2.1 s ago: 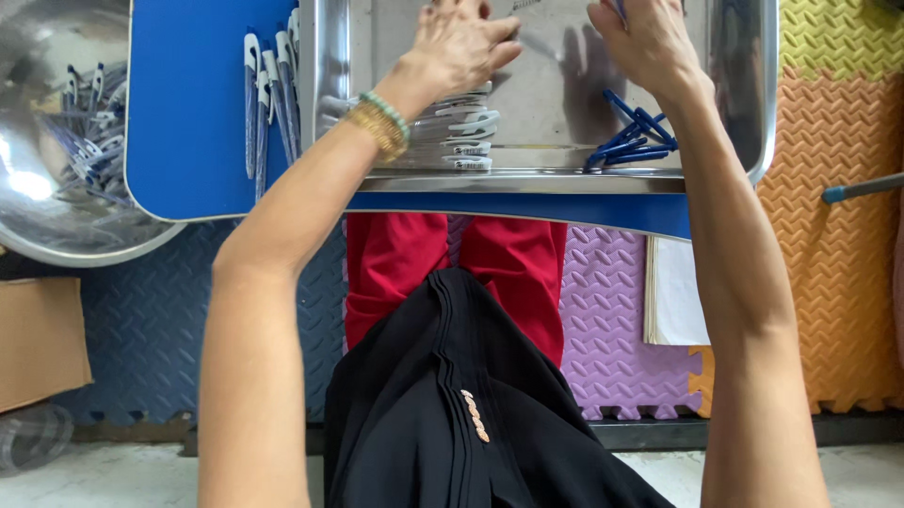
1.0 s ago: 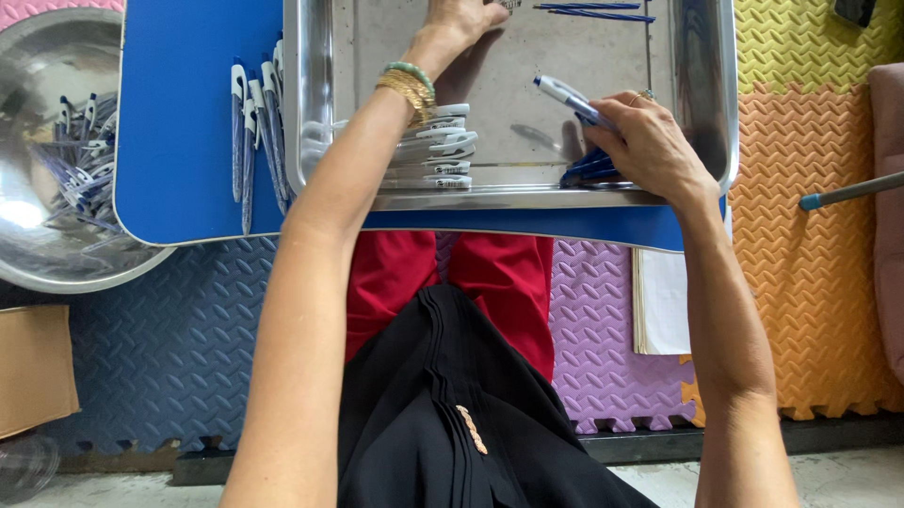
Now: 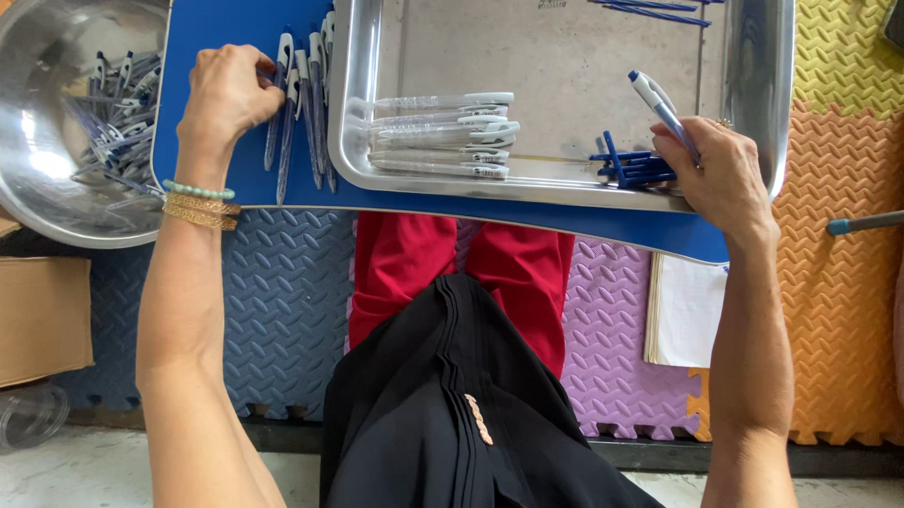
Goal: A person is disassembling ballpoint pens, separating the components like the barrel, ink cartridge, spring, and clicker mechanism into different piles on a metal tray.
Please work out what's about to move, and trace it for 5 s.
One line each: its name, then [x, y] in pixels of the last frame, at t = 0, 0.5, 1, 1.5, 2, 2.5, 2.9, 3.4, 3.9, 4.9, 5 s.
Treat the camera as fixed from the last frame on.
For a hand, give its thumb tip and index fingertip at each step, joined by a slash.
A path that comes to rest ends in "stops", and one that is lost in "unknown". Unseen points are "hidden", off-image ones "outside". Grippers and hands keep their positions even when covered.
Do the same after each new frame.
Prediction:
blue and white ballpoint pen: [670, 121] [603, 144] [771, 92] [691, 117] [682, 127] [705, 127] [705, 53] [737, 91] [709, 107] [701, 111] [701, 113]
clear pen barrel with white clip: [277, 102] [255, 59] [493, 107] [529, 132] [531, 139] [525, 147] [534, 138] [549, 115] [555, 123] stops
left hand: [273, 91]/[273, 69] [254, 37]/[248, 10] [486, 118]/[502, 76] [522, 143]/[545, 104] [531, 148]/[548, 109] [527, 147]/[548, 117] [534, 143]/[558, 114] [547, 127]/[569, 87] [552, 136]/[574, 93] [543, 139]/[567, 98] [545, 139]/[566, 98]
right hand: [656, 141]/[662, 144] [617, 154]/[606, 145] [742, 97]/[670, 107] [566, 113]/[582, 104] [558, 120]/[578, 114] [588, 106]/[603, 109] [654, 54]/[613, 58] [620, 88]/[624, 81] [591, 101]/[601, 95] stops

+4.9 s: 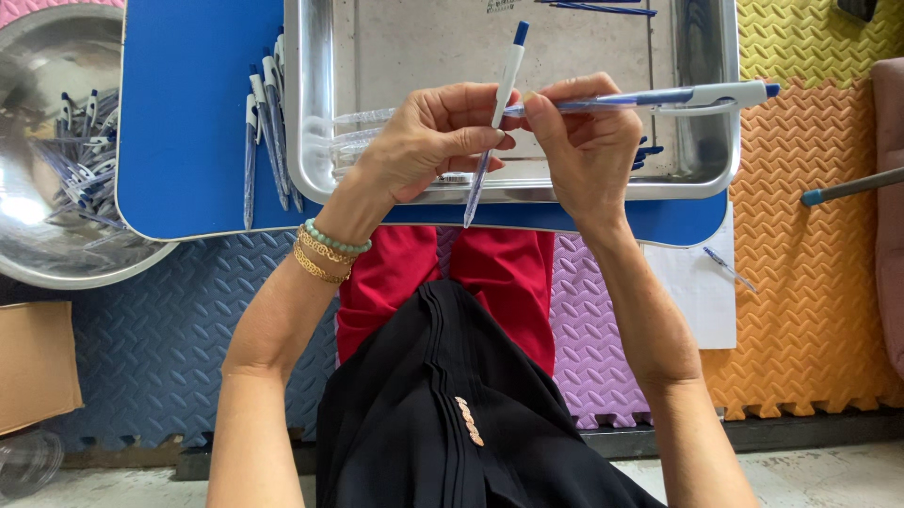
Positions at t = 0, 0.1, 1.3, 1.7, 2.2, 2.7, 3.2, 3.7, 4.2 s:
blue and white ballpoint pen: [638, 100] [639, 102] [613, 41] [658, 97] [636, 107] [689, 58] [631, 29] [735, 46] [735, 102]
clear pen barrel with white clip: [494, 127] [494, 127] [502, 149] [498, 143] [495, 141] [491, 155] [498, 192] [476, 214] [448, 207]
blue pen clicker: hidden hidden hidden hidden hidden hidden [575, 88] [670, 81] hidden
thin blue ink cartridge: hidden hidden hidden hidden hidden hidden hidden [588, 122] [572, 113]
left hand: [494, 141]/[514, 98] [496, 141]/[513, 98] [500, 156]/[531, 129] [501, 147]/[528, 108] [504, 147]/[519, 105] [503, 163]/[526, 122] [508, 192]/[544, 119] [490, 216]/[538, 149] [470, 209]/[513, 148]
right hand: [528, 101]/[539, 96] [527, 102]/[538, 96] [581, 61]/[551, 62] [540, 105]/[547, 101] [520, 111]/[536, 109] [579, 65]/[562, 62] [606, 30]/[590, 64] [710, 52]/[689, 69] [708, 96]/[694, 108]

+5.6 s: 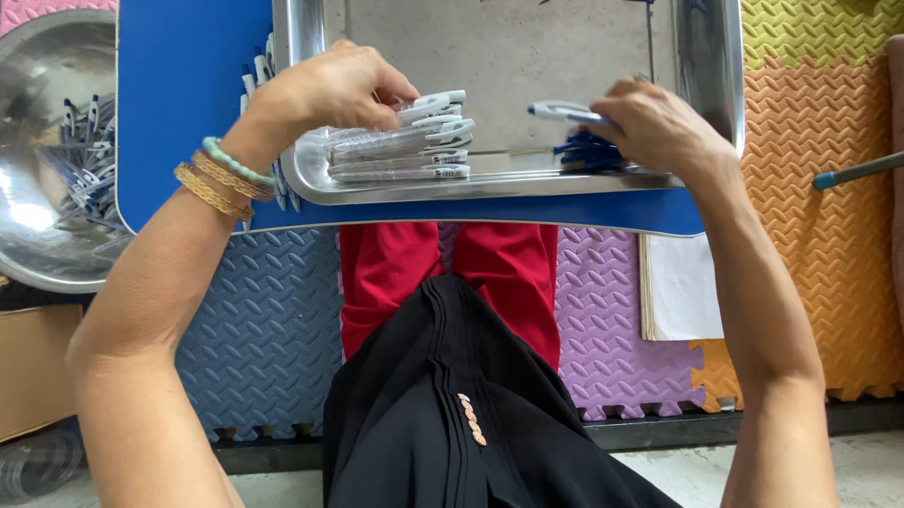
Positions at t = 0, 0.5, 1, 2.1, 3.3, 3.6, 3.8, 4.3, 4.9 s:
blue and white ballpoint pen: [585, 117] [585, 76] [592, 84] [586, 86] [606, 81] [705, 105] [625, 134] [624, 124] [601, 148]
clear pen barrel with white clip: [249, 161] [249, 161] [249, 161] [249, 161] [346, 100] [458, 118] [469, 135] [482, 129] [483, 136]
right hand: [590, 125]/[593, 120] [587, 92]/[602, 103] [592, 97]/[600, 107] [588, 102]/[591, 107] [605, 99]/[618, 104] [636, 68]/[602, 112] [533, 112]/[551, 110] [513, 110]/[530, 105] [505, 114]/[518, 119]

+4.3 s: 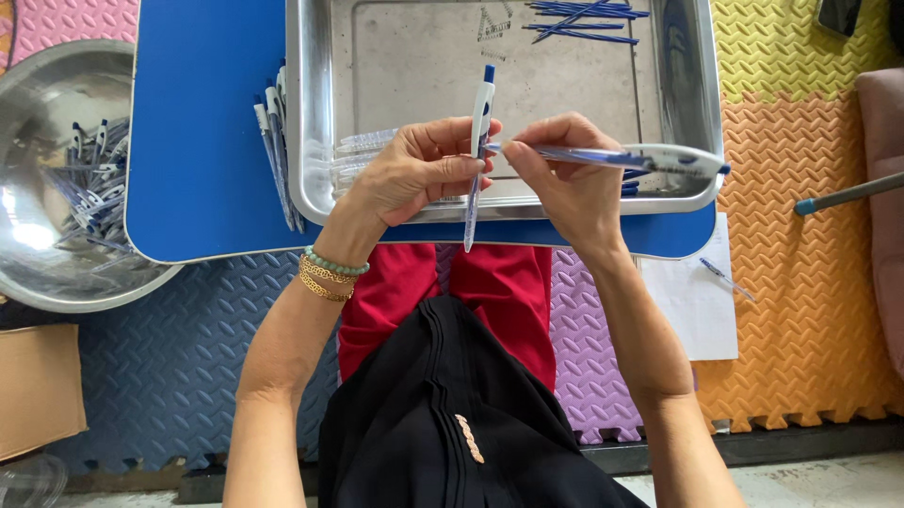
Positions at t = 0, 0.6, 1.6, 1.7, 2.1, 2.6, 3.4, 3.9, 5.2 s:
blue and white ballpoint pen: [607, 158] [587, 179] [620, 48] [624, 48] [671, 63] [653, 91] [544, 122] [486, 139] [556, 28]
clear pen barrel with white clip: [477, 159] [478, 166] [489, 219] [491, 220] [481, 225] [473, 204] [445, 98] [383, 62] [392, 129]
blue pen clicker: hidden hidden [556, 113] [558, 115] [607, 101] [628, 156] hidden hidden hidden
thin blue ink cartridge: hidden hidden hidden hidden [542, 160] [547, 142] [577, 42] hidden [573, 64]
left hand: [481, 167]/[492, 125] [492, 166]/[498, 131] [499, 213]/[533, 133] [499, 213]/[534, 137] [500, 224]/[539, 159] [492, 201]/[538, 140] [463, 104]/[492, 83] [417, 83]/[432, 80] [542, 68]/[543, 47]
right hand: [506, 144]/[522, 140] [499, 147]/[511, 152] [579, 71]/[566, 89] [584, 68]/[573, 88] [640, 56]/[625, 81] [634, 125]/[629, 138] [647, 18]/[630, 17] [513, 135]/[494, 124] [571, 58]/[572, 59]

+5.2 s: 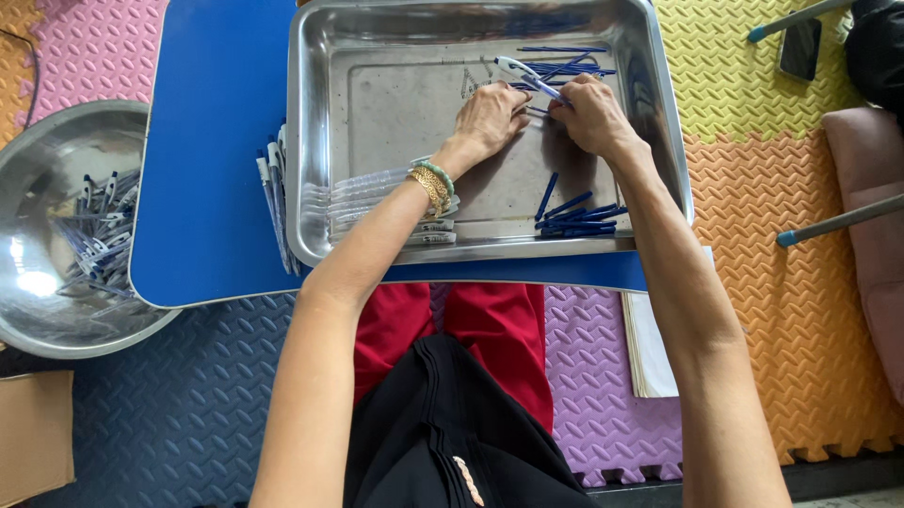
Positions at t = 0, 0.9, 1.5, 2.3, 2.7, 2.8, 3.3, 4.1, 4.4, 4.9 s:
blue and white ballpoint pen: [538, 83] [548, 91] [612, 126] [584, 144] [581, 147] [582, 148] [679, 122] [544, 145] stops
clear pen barrel with white clip: [274, 212] [274, 212] [274, 212] [274, 212] [281, 217] [279, 217] [267, 171] [416, 185] [423, 183] [434, 184]
left hand: [528, 118]/[528, 99] [488, 105]/[485, 103] [218, 105]/[228, 101] [284, 183]/[260, 172] [282, 183]/[266, 174] [281, 187]/[267, 172] [264, 156]/[263, 124] [409, 161]/[438, 142] [415, 159]/[441, 145] [430, 162]/[447, 149]
right hand: [554, 109]/[555, 110] [569, 111]/[573, 104] [606, 147]/[607, 150] [581, 163]/[579, 174] [581, 165]/[576, 173] [581, 165]/[576, 173] [635, 141]/[604, 148] [456, 155]/[463, 144] [457, 156]/[462, 147] [449, 161]/[453, 150]

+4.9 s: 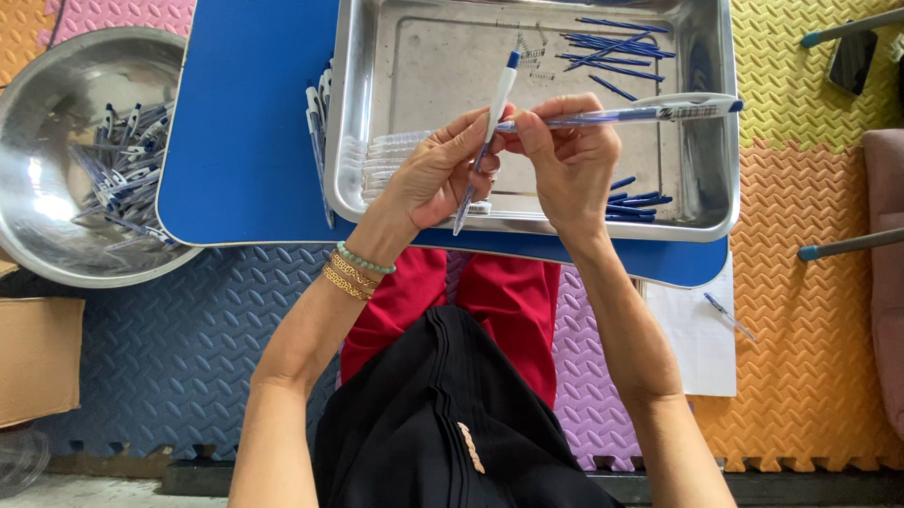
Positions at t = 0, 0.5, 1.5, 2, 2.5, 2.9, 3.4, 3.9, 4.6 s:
blue and white ballpoint pen: [619, 116] [541, 222] [662, 59] [767, 77] [676, 94] [579, 107] [587, 108] [660, 84] [644, 60]
clear pen barrel with white clip: [486, 144] [491, 142] [479, 179] [470, 191] [468, 179] [458, 142] [462, 106] [445, 98] [451, 98]
blue pen clicker: hidden hidden [576, 99] [673, 104] hidden hidden hidden hidden hidden
thin blue ink cartridge: hidden hidden hidden [539, 144] [481, 171] [500, 155] [524, 136] [546, 118] [617, 61]
left hand: [484, 121]/[501, 109] [491, 120]/[506, 113] [497, 159]/[530, 130] [490, 170]/[522, 145] [493, 158]/[523, 136] [506, 155]/[514, 131] [498, 128]/[503, 120] [484, 120]/[500, 100] [476, 105]/[496, 91]
right hand: [514, 117]/[519, 107] [496, 152]/[501, 154] [623, 50]/[609, 80] [711, 72]/[692, 95] [616, 129]/[601, 121] [549, 116]/[517, 127] [551, 130]/[532, 136] [607, 125]/[599, 126] [634, 71]/[640, 81]

